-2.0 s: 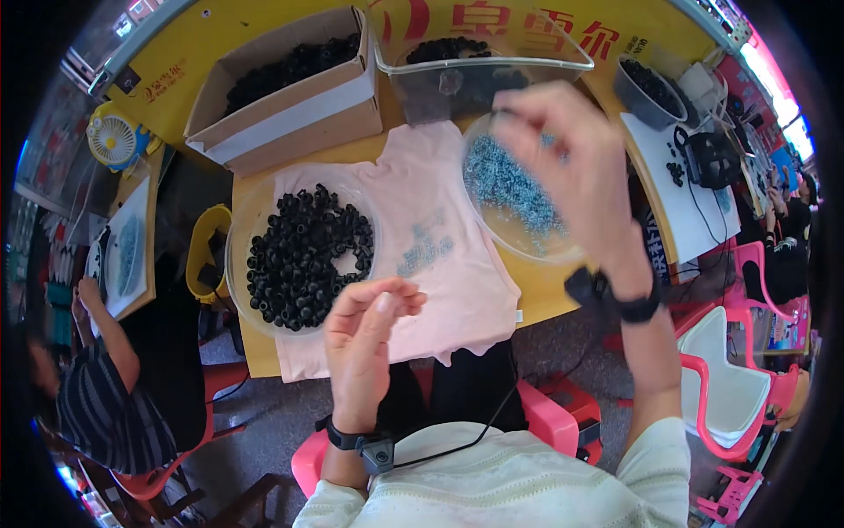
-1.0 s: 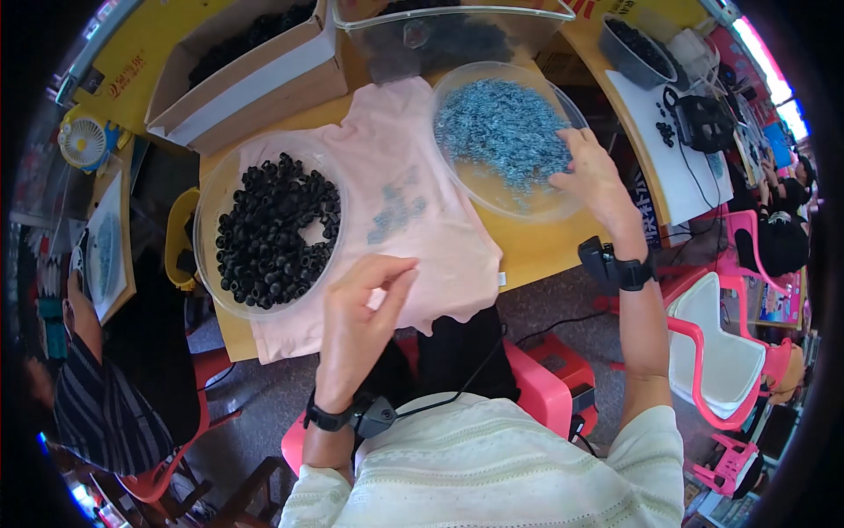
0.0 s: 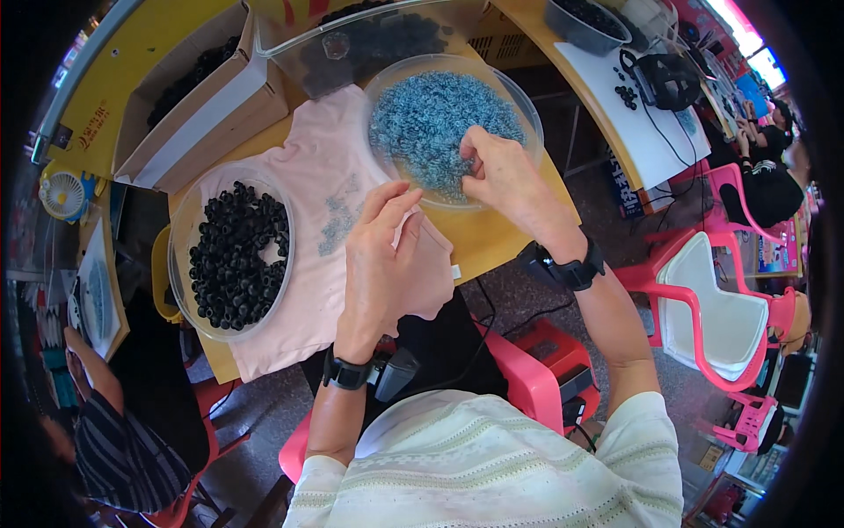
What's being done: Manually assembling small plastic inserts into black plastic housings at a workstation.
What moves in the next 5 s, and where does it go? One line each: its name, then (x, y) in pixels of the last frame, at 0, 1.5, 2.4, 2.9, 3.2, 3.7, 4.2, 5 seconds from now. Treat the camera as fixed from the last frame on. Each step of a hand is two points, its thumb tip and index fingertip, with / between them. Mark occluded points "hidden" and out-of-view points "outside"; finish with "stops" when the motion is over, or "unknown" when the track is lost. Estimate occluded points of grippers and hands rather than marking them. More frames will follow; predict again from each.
small tangle of metal springs: hidden (373, 229) (361, 249) (361, 245) (353, 263) (360, 267) (361, 260) (371, 260)
left hand: (415, 218)/(418, 191) (344, 283)/(344, 267) (356, 281)/(350, 269) (344, 285)/(342, 266) (349, 280)/(345, 259) (349, 280)/(351, 268) (348, 268)/(352, 262) (342, 270)/(334, 256)
right hand: (467, 177)/(473, 155) (385, 233)/(371, 216) (391, 237)/(383, 223) (373, 249)/(368, 243) (363, 265)/(364, 259) (367, 271)/(371, 267) (369, 271)/(374, 262) (383, 264)/(386, 254)

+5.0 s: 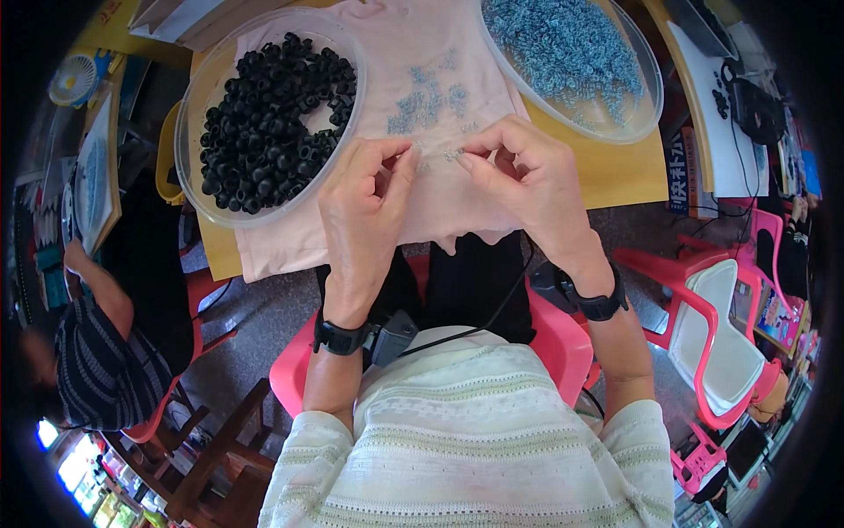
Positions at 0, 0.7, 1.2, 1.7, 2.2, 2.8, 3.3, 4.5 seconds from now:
small tangle of metal springs: (452, 156) (454, 171) (452, 175) (456, 178) (456, 148) hidden hidden hidden
small metal coil spring: hidden hidden hidden hidden hidden hidden (406, 128) (422, 121)
left hand: (411, 159)/(405, 139) (443, 182)/(445, 166) (442, 191)/(442, 184) (414, 177)/(412, 172) (392, 184)/(389, 169) (394, 139)/(382, 130) (400, 147)/(389, 132) (409, 121)/(416, 126)
right hand: (470, 164)/(475, 154) (469, 175)/(466, 172) (464, 187)/(462, 180) (464, 187)/(465, 174) (461, 157)/(466, 142) (488, 160)/(492, 151) (432, 144)/(437, 131) (437, 133)/(440, 117)

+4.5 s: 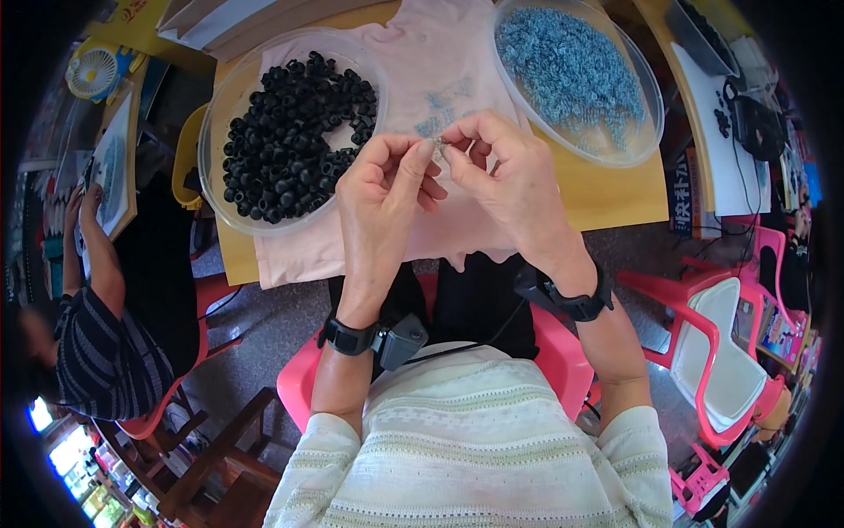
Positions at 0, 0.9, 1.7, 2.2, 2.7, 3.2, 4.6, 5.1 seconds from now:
small metal coil spring: (437, 144) (438, 156) (458, 141) (487, 179) (488, 176) (455, 161) (490, 202) hidden
left hand: (425, 144)/(431, 148) (424, 159)/(430, 161) (437, 170)/(435, 145) (373, 152)/(368, 135) (439, 169)/(434, 156) (439, 167)/(437, 157) (292, 160)/(289, 152) (345, 136)/(339, 119)
right hand: (450, 156)/(454, 141) (456, 169)/(449, 147) (474, 141)/(466, 147) (495, 185)/(496, 176) (490, 187)/(494, 174) (469, 171)/(472, 156) (501, 207)/(501, 197) (488, 211)/(492, 206)

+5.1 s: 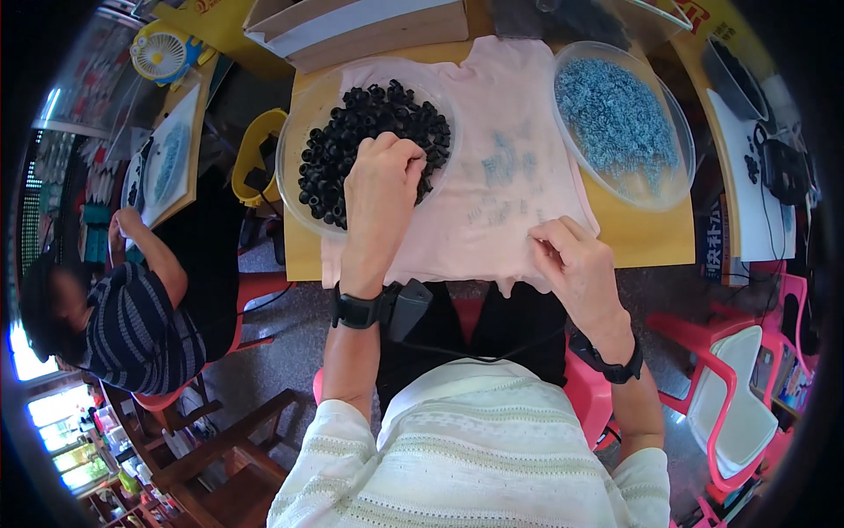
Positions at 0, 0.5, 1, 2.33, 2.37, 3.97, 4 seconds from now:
small metal coil spring: hidden hidden hidden (539, 362) (539, 360) (494, 306) (492, 306)
round black plastic housing: hidden hidden (369, 174) (518, 347) (519, 345) (489, 308) (489, 308)
left hand: (419, 162)/(415, 146) (370, 174)/(369, 156) (394, 174)/(389, 159) (506, 358)/(516, 330) (506, 356)/(517, 328) (478, 312)/(488, 299) (479, 312)/(488, 299)
right hand: (538, 244)/(542, 239) (538, 243)/(542, 238) (536, 244)/(542, 240) (547, 365)/(553, 353) (547, 364)/(552, 352) (567, 225)/(573, 216) (565, 220)/(571, 210)

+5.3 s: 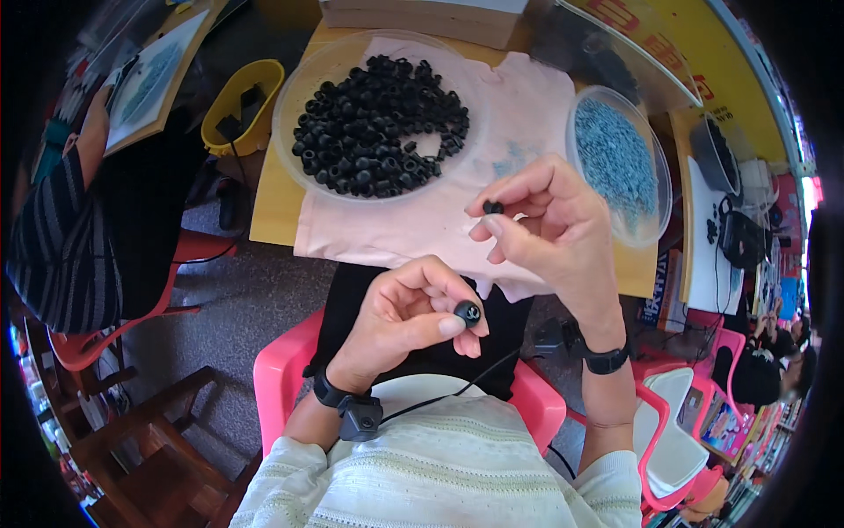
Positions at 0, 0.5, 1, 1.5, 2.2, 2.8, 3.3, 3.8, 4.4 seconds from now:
small metal coil spring: (472, 313) (493, 310) (505, 331) hidden hidden hidden hidden hidden hidden
round black plastic housing: (467, 314) (487, 313) (490, 331) (499, 324) (511, 316) (510, 295) (513, 294) (519, 284) (510, 290)
small black plastic insert: (493, 209) (520, 301) (519, 334) (516, 322) (526, 312) (519, 286) (518, 283) (524, 275) (517, 277)
left hand: (456, 320)/(462, 298) (474, 321)/(483, 300) (481, 341)/(479, 320) (486, 330)/(492, 310) (490, 316)/(504, 303) (491, 295)/(500, 291) (494, 291)/(508, 289) (500, 281)/(509, 285) (484, 286)/(496, 285)
right hand: (491, 222)/(497, 198) (532, 312)/(527, 283) (530, 338)/(532, 323) (525, 324)/(521, 306) (536, 319)/(532, 300) (529, 297)/(526, 278) (515, 303)/(529, 278) (512, 295)/(531, 268) (510, 307)/(536, 281)

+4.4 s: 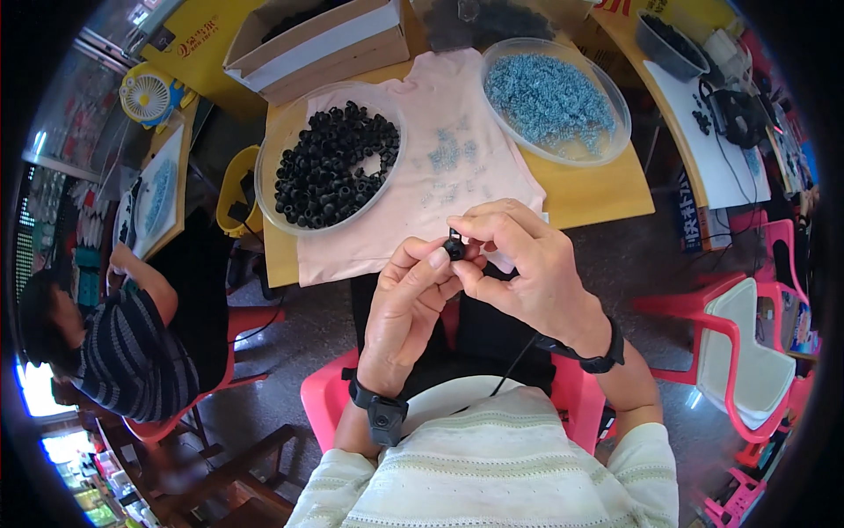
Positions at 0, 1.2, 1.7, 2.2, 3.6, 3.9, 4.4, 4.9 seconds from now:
round black plastic housing: (454, 248) (445, 234) (464, 223) hidden hidden hidden hidden hidden
left hand: (431, 253)/(443, 249) (442, 240)/(442, 224) (461, 235)/(457, 215) (461, 239)/(461, 221) (473, 251)/(472, 229) (474, 237)/(472, 216) (472, 235)/(470, 217) (478, 251)/(475, 225)
right hand: (463, 263)/(463, 229) (465, 246)/(466, 231) (482, 228)/(482, 213) (453, 193)/(472, 207) (461, 199)/(482, 222) (457, 190)/(478, 207) (451, 159)/(461, 151) (466, 166)/(462, 157)

